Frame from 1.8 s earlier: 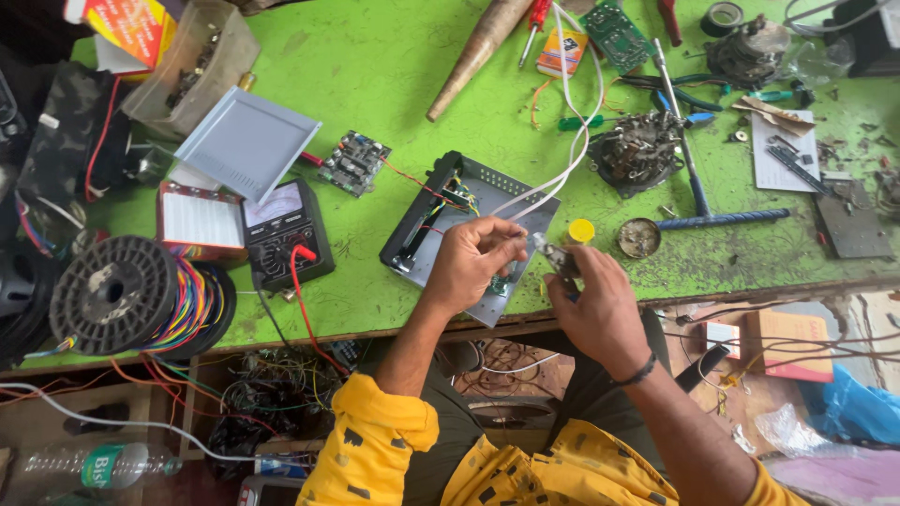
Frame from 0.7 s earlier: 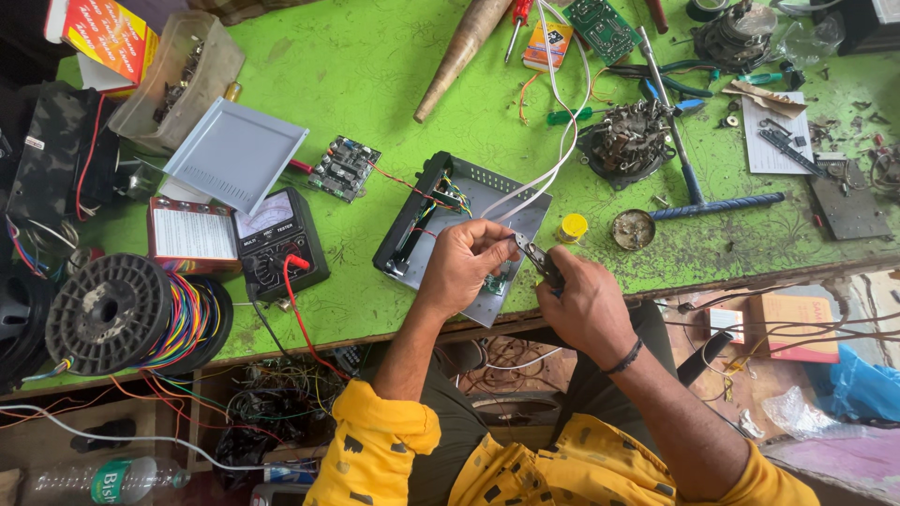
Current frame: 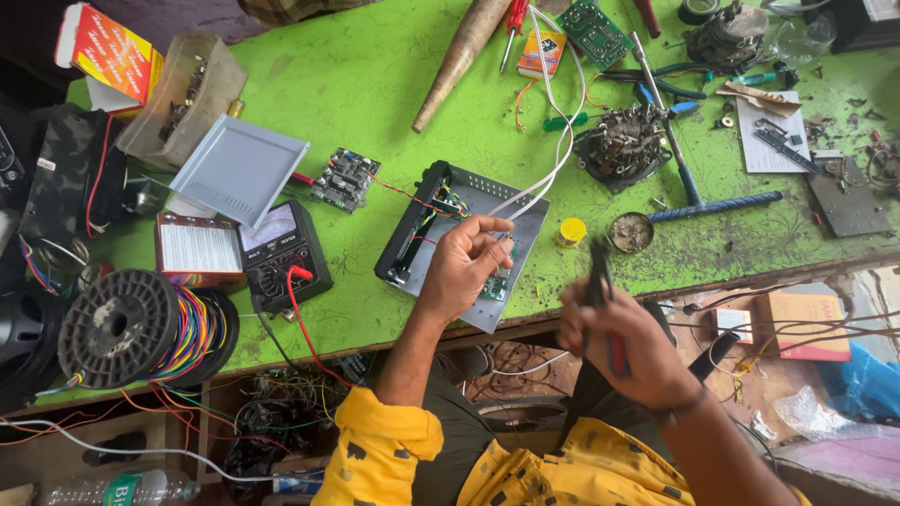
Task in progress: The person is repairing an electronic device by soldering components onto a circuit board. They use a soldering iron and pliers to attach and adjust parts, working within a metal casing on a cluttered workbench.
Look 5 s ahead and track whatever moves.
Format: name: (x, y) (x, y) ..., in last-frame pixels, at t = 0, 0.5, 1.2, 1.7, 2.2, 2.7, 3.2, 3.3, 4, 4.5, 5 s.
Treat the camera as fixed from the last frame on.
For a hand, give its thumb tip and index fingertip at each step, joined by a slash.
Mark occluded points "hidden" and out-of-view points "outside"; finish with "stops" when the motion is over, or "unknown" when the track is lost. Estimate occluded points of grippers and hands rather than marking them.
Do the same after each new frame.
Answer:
pink-and-black handled wire stripper: (602, 292) (570, 286) (543, 278) (541, 280) (543, 280) (653, 235) (727, 176) (717, 182) stops
small round flux tin: (631, 232) (631, 232) (631, 232) (631, 232) (631, 232) (631, 232) (631, 232) (631, 232) (534, 274) (525, 277) (522, 282)
left hand: (509, 245)/(511, 237) (511, 250)/(517, 249) (511, 252)/(515, 253) (509, 252)/(515, 254) (513, 254)/(516, 257) (514, 249)/(516, 250) (493, 255)/(498, 238) (462, 248)/(467, 232) (512, 263)/(506, 263) stops
right hand: (587, 312)/(571, 299) (568, 306)/(579, 281) (541, 296)/(549, 269) (540, 297)/(553, 287) (542, 298)/(555, 293) (640, 241)/(643, 225) (656, 225)/(692, 179) (623, 258)/(656, 203) (535, 302)/(541, 247) (523, 309)/(536, 247) (521, 312)/(529, 252)

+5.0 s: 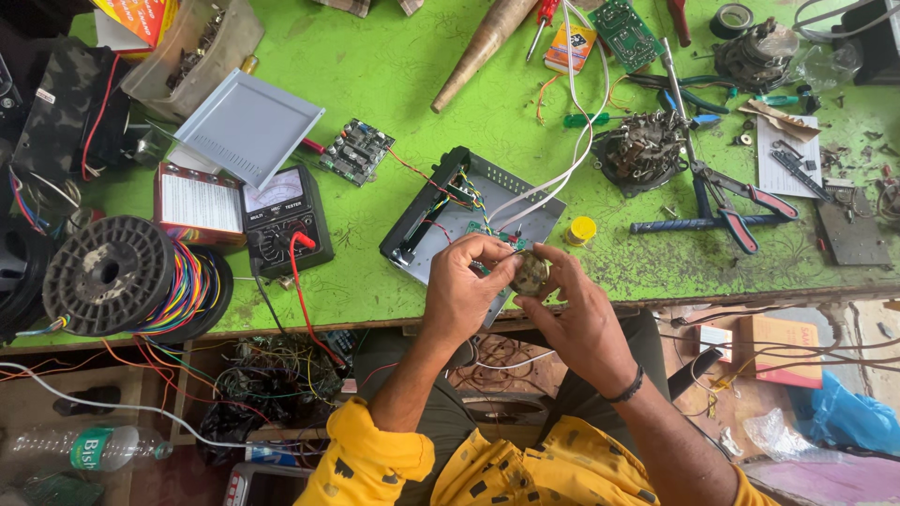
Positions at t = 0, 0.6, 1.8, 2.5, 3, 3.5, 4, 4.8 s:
small round flux tin: (529, 274) (529, 273) (529, 262) (543, 259) (545, 260) (557, 256) stops
right hand: (521, 305)/(536, 246) (520, 304)/(532, 248) (531, 290)/(533, 237) (541, 288)/(547, 234) (547, 289)/(556, 234) (559, 285)/(573, 233) stops

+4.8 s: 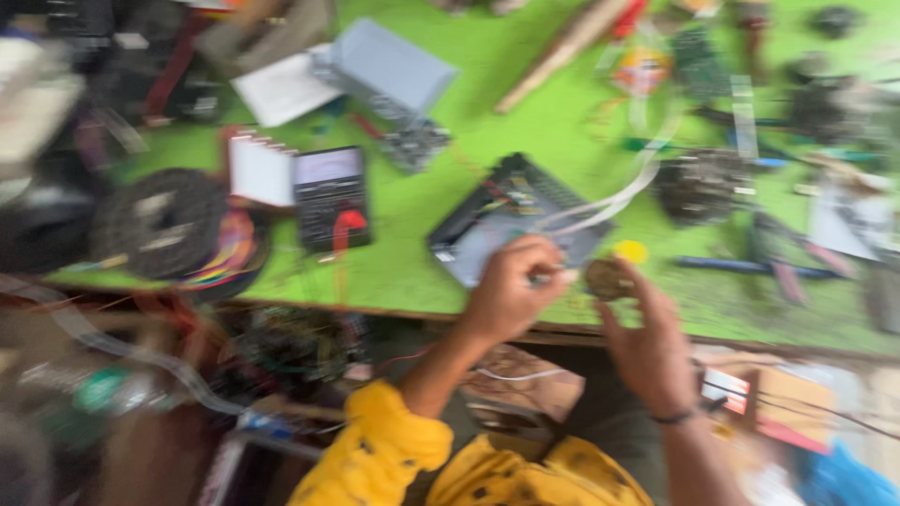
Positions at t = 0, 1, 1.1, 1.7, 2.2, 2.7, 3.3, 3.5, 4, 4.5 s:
small round flux tin: (609, 278) (581, 289) (581, 289) (582, 289) (715, 265) (711, 257) stops
blue soldering iron: hidden hidden hidden hidden hidden hidden hidden hidden (873, 414) (801, 364)
left hand: (571, 277)/(555, 275) (559, 279)/(547, 281) (559, 278)/(546, 280) (562, 275)/(549, 278) (532, 256)/(534, 257) (553, 285)/(553, 269) (514, 250)/(510, 247) (486, 228)/(484, 225) (544, 281)/(537, 275) (551, 285)/(541, 277)
right hand: (595, 307)/(620, 258) (568, 317)/(588, 265) (568, 316)/(588, 264) (569, 315)/(586, 263) (684, 283)/(740, 259) (656, 308)/(669, 291) outside outside outside/(893, 416) (832, 357)/(829, 359)

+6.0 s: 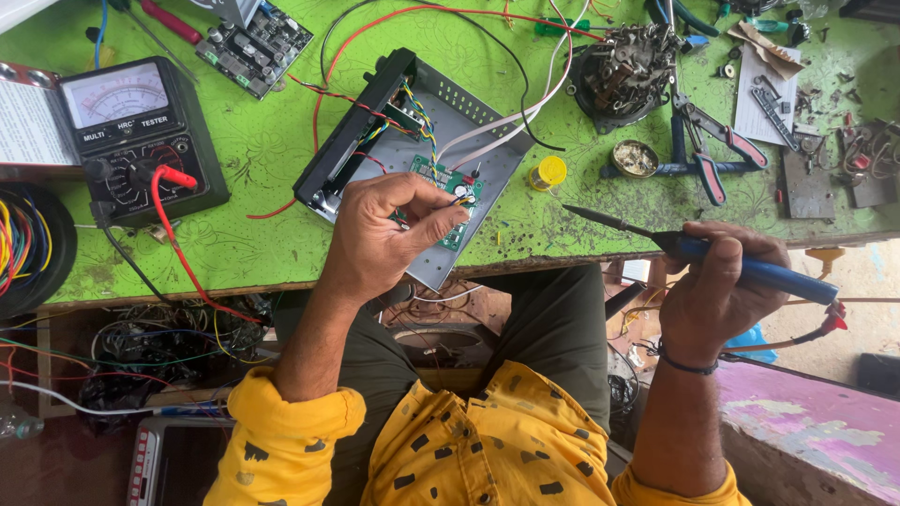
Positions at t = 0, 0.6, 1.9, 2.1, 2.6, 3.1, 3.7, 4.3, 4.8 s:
blue soldering iron: (703, 252) (665, 243) (632, 202) stops
left hand: (465, 219)/(451, 212) (462, 212)/(454, 203) (498, 206)/(485, 204) (498, 208)/(485, 208) (501, 210)/(488, 209) (502, 212)/(487, 209) (505, 213)/(491, 212) (505, 215)/(492, 212) (504, 221)/(496, 212)
right hand: (735, 244)/(729, 242) (710, 230)/(678, 235) (678, 185)/(651, 191) stops

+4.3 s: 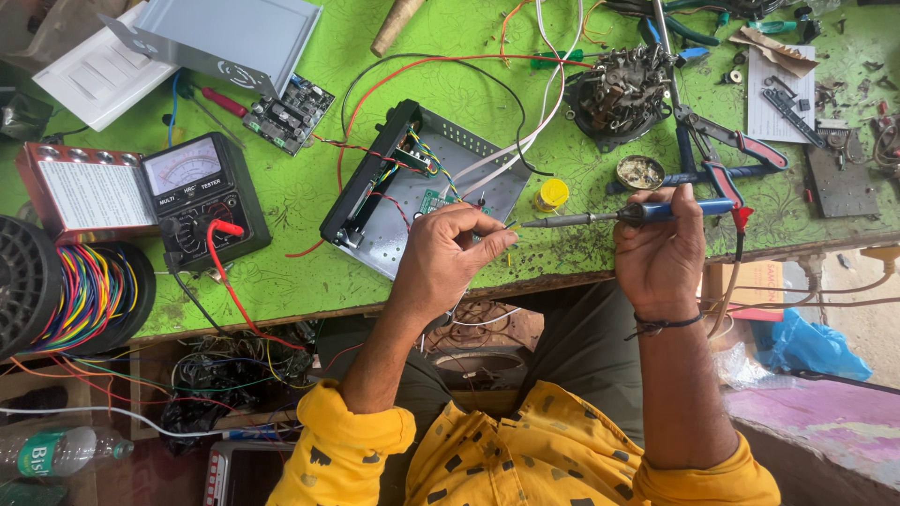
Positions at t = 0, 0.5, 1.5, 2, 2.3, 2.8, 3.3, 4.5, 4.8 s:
blue soldering iron: (644, 212) (644, 212) (771, 244) hidden hidden hidden hidden hidden hidden
wooden drawer: hidden hidden hidden hidden (497, 301) (499, 340) (504, 354) (492, 289) hidden
left hand: (513, 238)/(502, 236) (513, 243)/(506, 235) (506, 237)/(502, 219) (486, 221)/(484, 190) (522, 328)/(501, 311) (486, 392)/(488, 388) (503, 431)/(497, 416) (482, 310)/(478, 303) (488, 296)/(484, 289)
right hand: (693, 190)/(665, 199) (695, 191)/(665, 199) (837, 240)/(800, 245) outside unknown

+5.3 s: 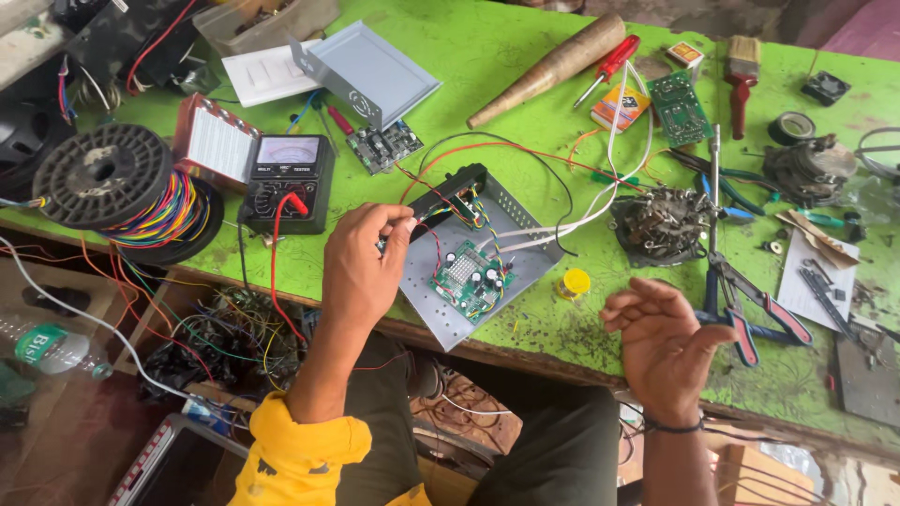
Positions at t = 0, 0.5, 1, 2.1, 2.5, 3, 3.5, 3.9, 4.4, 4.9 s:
blue-handled cutters: (721, 205) (721, 205) (721, 205) (579, 174) (626, 91) (788, 133) (692, 307) (588, 495) (568, 347) (562, 351)
yellow-and-black twisted wire: (492, 239) (489, 227) (485, 214) (493, 226) (484, 219) (496, 220) (498, 226) (494, 232) (497, 236) (499, 238)
loose red wire: (485, 145) (485, 145) (485, 145) (485, 145) (500, 95) (541, 136) (584, 180) stops
left hand: (411, 221)/(406, 212) (497, 271)/(518, 263) (500, 266)/(514, 259) (513, 268)/(521, 270) (520, 275)/(514, 278) (560, 286)/(545, 293) (566, 297)/(565, 286) (551, 306)/(545, 299) (551, 307)/(557, 297) (552, 320)/(556, 305)
right hand: (737, 335)/(637, 290) (718, 339)/(626, 294) (657, 317)/(632, 293) (624, 184)/(612, 174) (650, 130)/(647, 118) (796, 159)/(784, 154) (632, 489)/(623, 476) (570, 497)/(573, 449) (568, 355)/(578, 306) (564, 358)/(576, 318)

